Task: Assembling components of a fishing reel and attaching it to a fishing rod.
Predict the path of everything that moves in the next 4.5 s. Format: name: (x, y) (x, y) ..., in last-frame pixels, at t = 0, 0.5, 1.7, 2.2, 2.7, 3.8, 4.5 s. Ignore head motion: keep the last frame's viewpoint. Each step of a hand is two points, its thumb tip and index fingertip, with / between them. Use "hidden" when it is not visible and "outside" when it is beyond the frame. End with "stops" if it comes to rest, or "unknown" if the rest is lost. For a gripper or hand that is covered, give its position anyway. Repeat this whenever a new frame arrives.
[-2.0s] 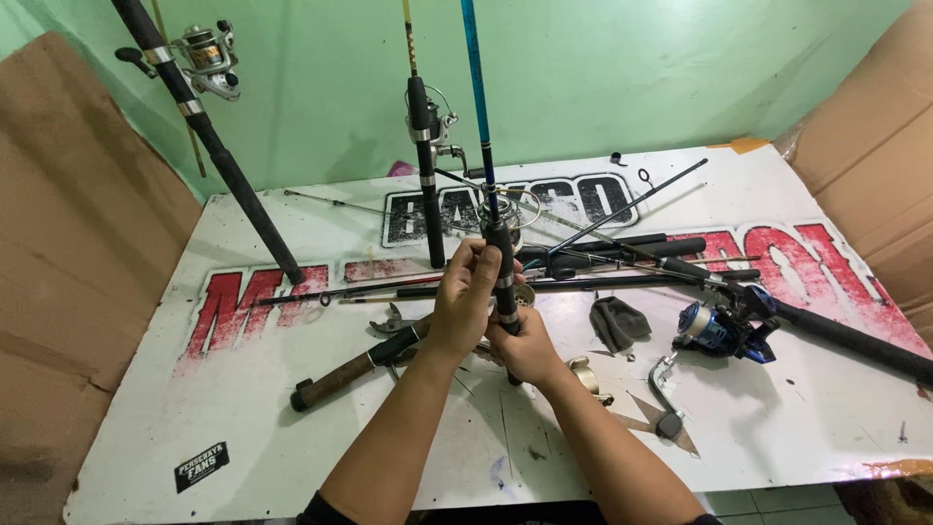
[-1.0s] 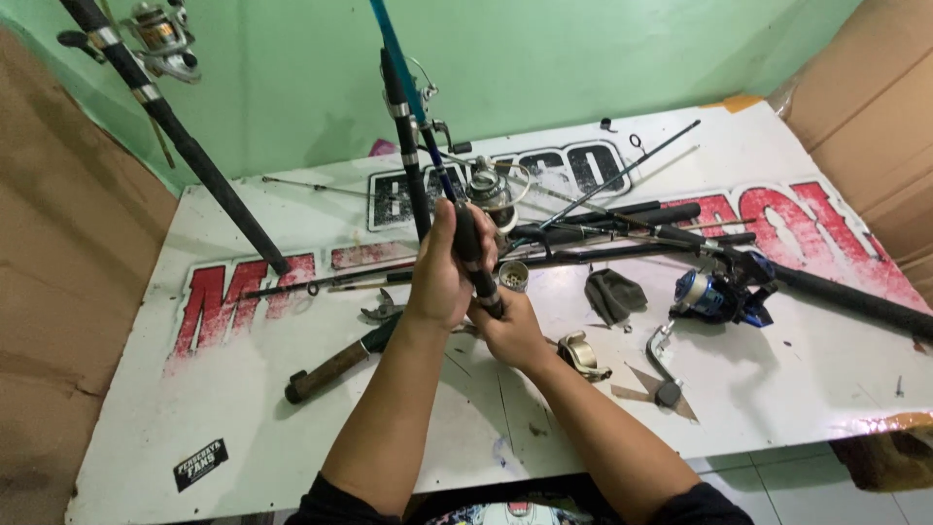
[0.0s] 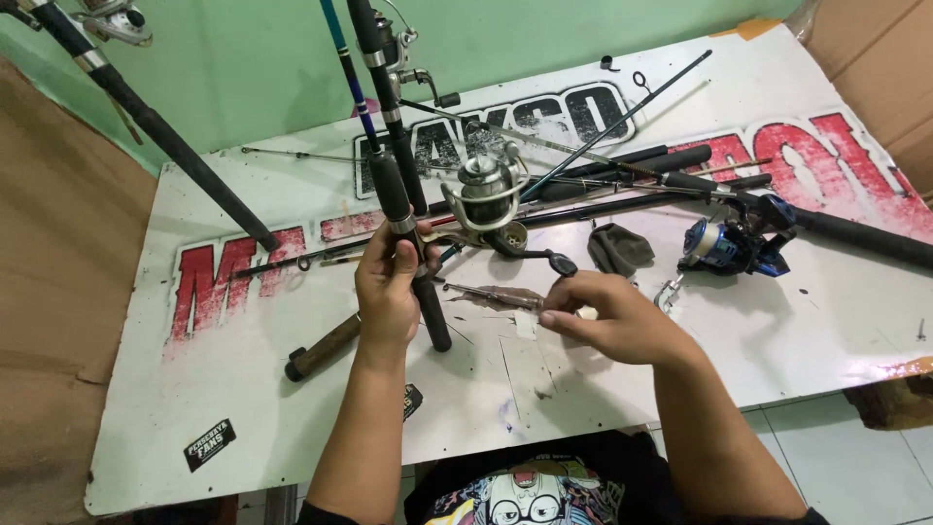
blue fishing rod with silver spinning reel: (389, 185) (420, 202) (340, 221) (348, 219) (342, 216) (339, 208) (345, 221)
left hand: (405, 237)/(405, 209) (421, 243)/(443, 232) (373, 257)/(396, 239) (424, 253)/(408, 241) (412, 247)/(405, 244) (403, 240)/(395, 236) (411, 252)/(403, 247)
right hand: (548, 320)/(544, 316) (508, 270)/(515, 218) (461, 320)/(475, 325) (476, 253)/(500, 200) (487, 254)/(492, 213) (539, 249)/(539, 236) (516, 319)/(509, 300)

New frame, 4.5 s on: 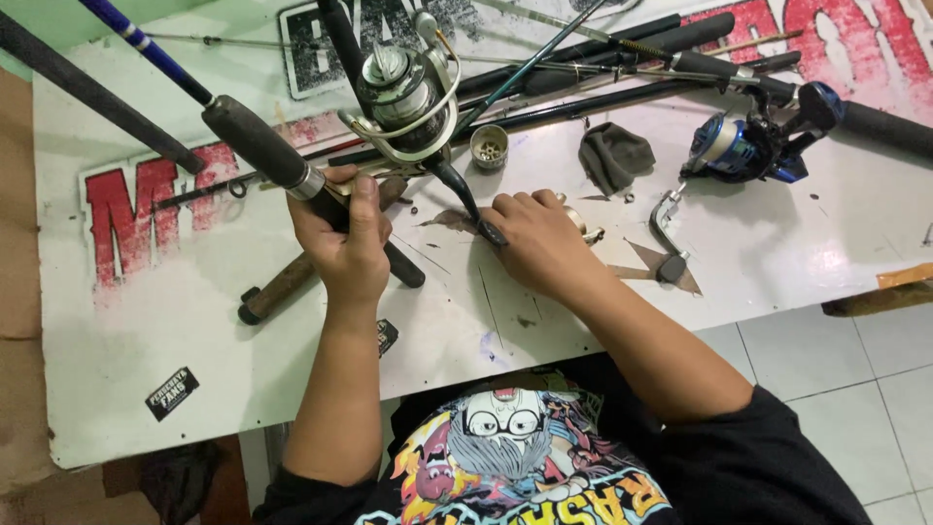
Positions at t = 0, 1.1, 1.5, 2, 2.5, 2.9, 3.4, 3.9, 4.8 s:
blue fishing rod with silver spinning reel: (257, 143) (234, 170) (243, 185) (224, 179) (218, 188) (275, 203) (277, 181) (287, 180) (301, 170)
dark grey cloth: (615, 156) (615, 156) (615, 156) (615, 156) (593, 145) (526, 132) (491, 131) (480, 158) (487, 107)
pale gold reel rotor: (576, 222) (551, 221) (523, 188) (555, 165) (583, 162) stops
left hand: (360, 180)/(348, 172) (335, 196)/(340, 185) (341, 203)/(341, 193) (328, 199)/(327, 192) (337, 199)/(320, 201) (371, 193)/(351, 208) (365, 180)/(383, 160) (382, 188)/(380, 138) (384, 184)/(386, 133)
right hand: (500, 242)/(491, 220) (541, 238)/(540, 195) (515, 207)/(515, 163) (525, 186)/(553, 139) (604, 157)/(593, 129) (520, 121)/(519, 89) (471, 126)/(469, 105) (462, 158)/(451, 132) (446, 173)/(431, 166)

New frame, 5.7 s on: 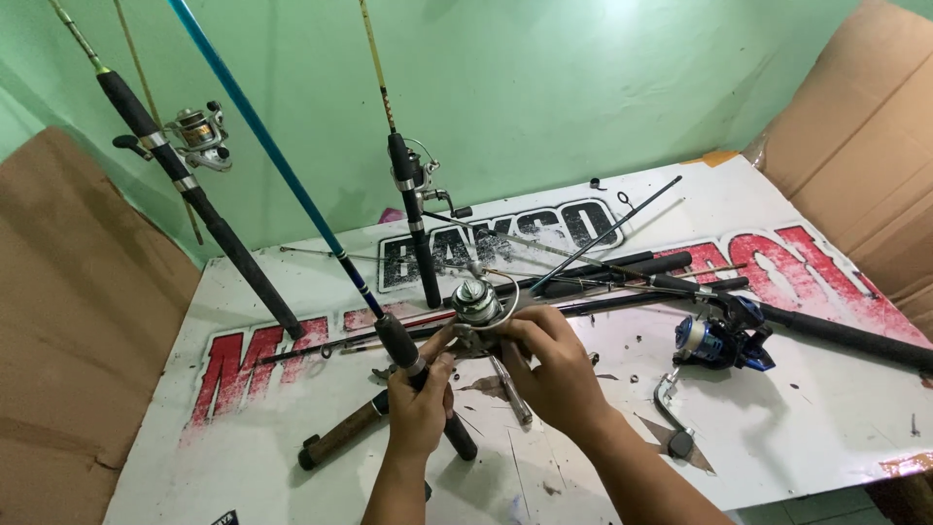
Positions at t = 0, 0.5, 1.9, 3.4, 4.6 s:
dark grey cloth: (512, 337) (508, 306) (499, 333) (501, 326) (458, 365)
left hand: (447, 359)/(449, 327) (438, 360)/(442, 331) (443, 358)/(456, 336) (445, 367)/(455, 341) (439, 377)/(433, 329)
right hand: (505, 345)/(498, 329) (494, 349)/(485, 330) (489, 358)/(484, 347) (498, 353)/(488, 342) (466, 371)/(450, 358)

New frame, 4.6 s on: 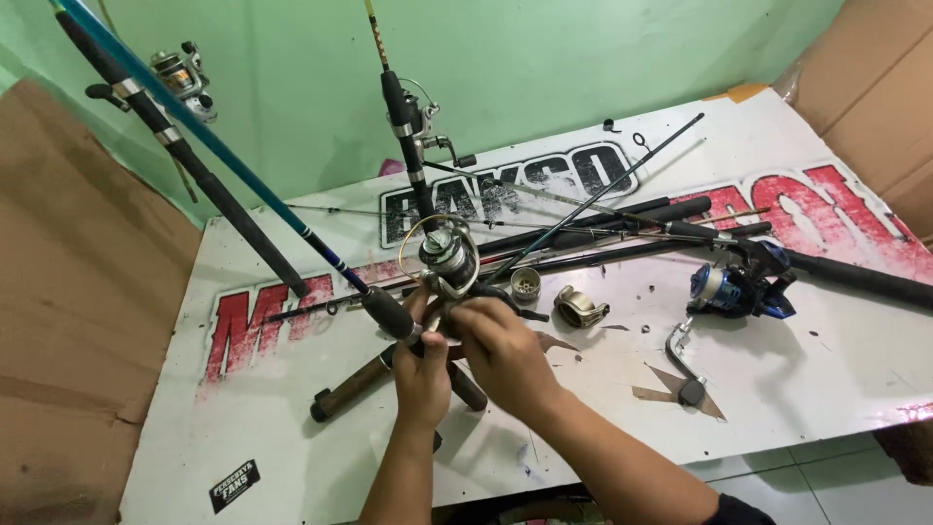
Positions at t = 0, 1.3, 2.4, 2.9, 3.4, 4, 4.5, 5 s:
blue fishing rod with silver spinning reel: (389, 314) (395, 308) (407, 307) (408, 304) (395, 315) (396, 330) (422, 324) (445, 274)
dark grey cloth: (455, 318) (450, 316) (455, 320) (459, 314) (468, 331) (464, 356) (465, 354) (469, 329)
left hand: (436, 332)/(431, 283) (436, 331)/(432, 286) (444, 335)/(437, 290) (444, 332)/(439, 290) (444, 321)/(440, 292) (442, 340)/(435, 299) (444, 377)/(435, 318) (445, 355)/(458, 326)
right hand: (465, 324)/(448, 312) (457, 328)/(447, 313) (446, 331)/(452, 315) (447, 327)/(453, 312) (473, 324)/(476, 314) (449, 363)/(446, 358) (462, 356)/(457, 351) (461, 344)/(460, 334)

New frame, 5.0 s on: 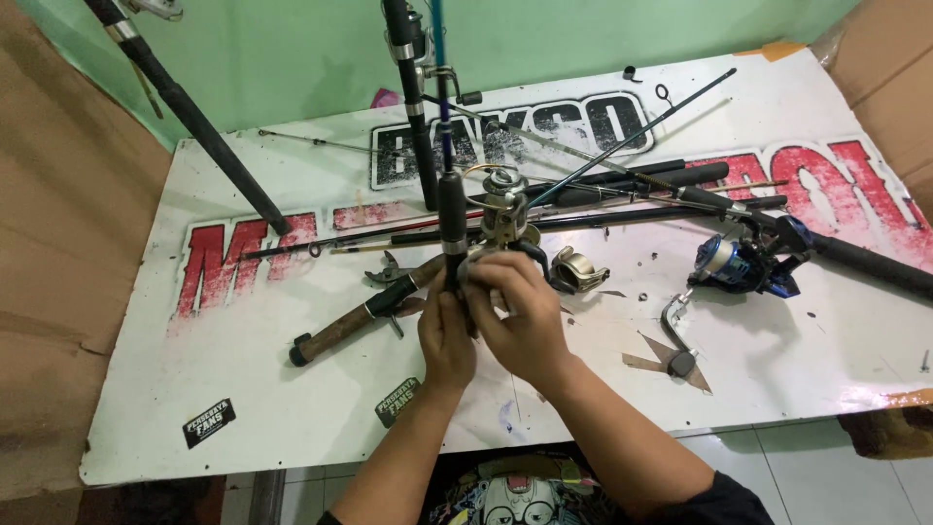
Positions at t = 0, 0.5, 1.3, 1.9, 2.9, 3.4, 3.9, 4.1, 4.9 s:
blue fishing rod with silver spinning reel: (452, 207) (435, 207) (435, 222) (430, 226) (405, 237) (412, 249) stops
dark grey cloth: (475, 268) (468, 268) (485, 271) (467, 277) (548, 243) (551, 222) (543, 228) (510, 238) (509, 240)
left hand: (444, 294)/(459, 265) (436, 292)/(455, 271) (437, 298)/(457, 297) (434, 295)/(460, 300) (457, 264)/(464, 256) (453, 273)/(457, 273) (457, 271)/(464, 277) stops
right hand: (465, 284)/(467, 272) (455, 296)/(449, 283) (474, 264)/(473, 254) (467, 282)/(459, 267) (552, 231)/(547, 215) (538, 209)/(529, 190) (539, 213)/(526, 196) (526, 226)/(507, 213) (523, 229)/(511, 215)

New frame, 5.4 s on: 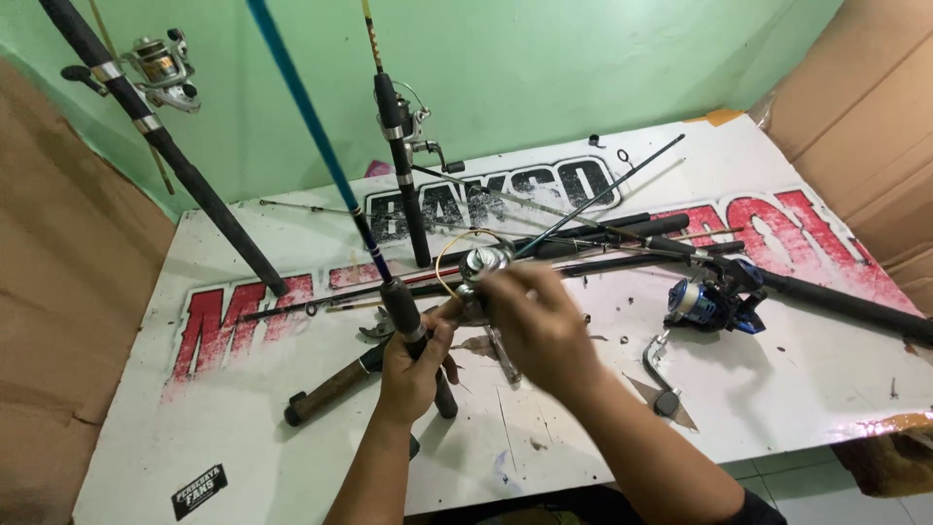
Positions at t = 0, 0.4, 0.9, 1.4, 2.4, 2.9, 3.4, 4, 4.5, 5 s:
blue fishing rod with silver spinning reel: (401, 308) (403, 307) (386, 309) (371, 307) (478, 351) (490, 353) (501, 346) (505, 360) (500, 355) (495, 358)
dark grey cloth: (483, 295) (496, 298) (537, 305) (523, 311) (532, 354) (549, 351) (562, 350) (557, 324) (593, 297) (593, 298)
left hand: (442, 327)/(449, 331) (445, 328)/(453, 331) (435, 333)/(442, 335) (422, 331)/(424, 334) (455, 372)/(439, 346) (449, 348)/(475, 384) (484, 378)/(466, 360) (487, 383)/(467, 367) (483, 379)/(457, 364) (477, 381)/(456, 370)
right hand: (499, 288)/(481, 277) (503, 287)/(487, 276) (520, 292)/(513, 283) (507, 298)/(504, 288) (531, 296)/(525, 302) (537, 301)/(535, 308) (571, 299)/(561, 294) (553, 314)/(552, 306) (598, 292)/(596, 274) (601, 295)/(606, 277)

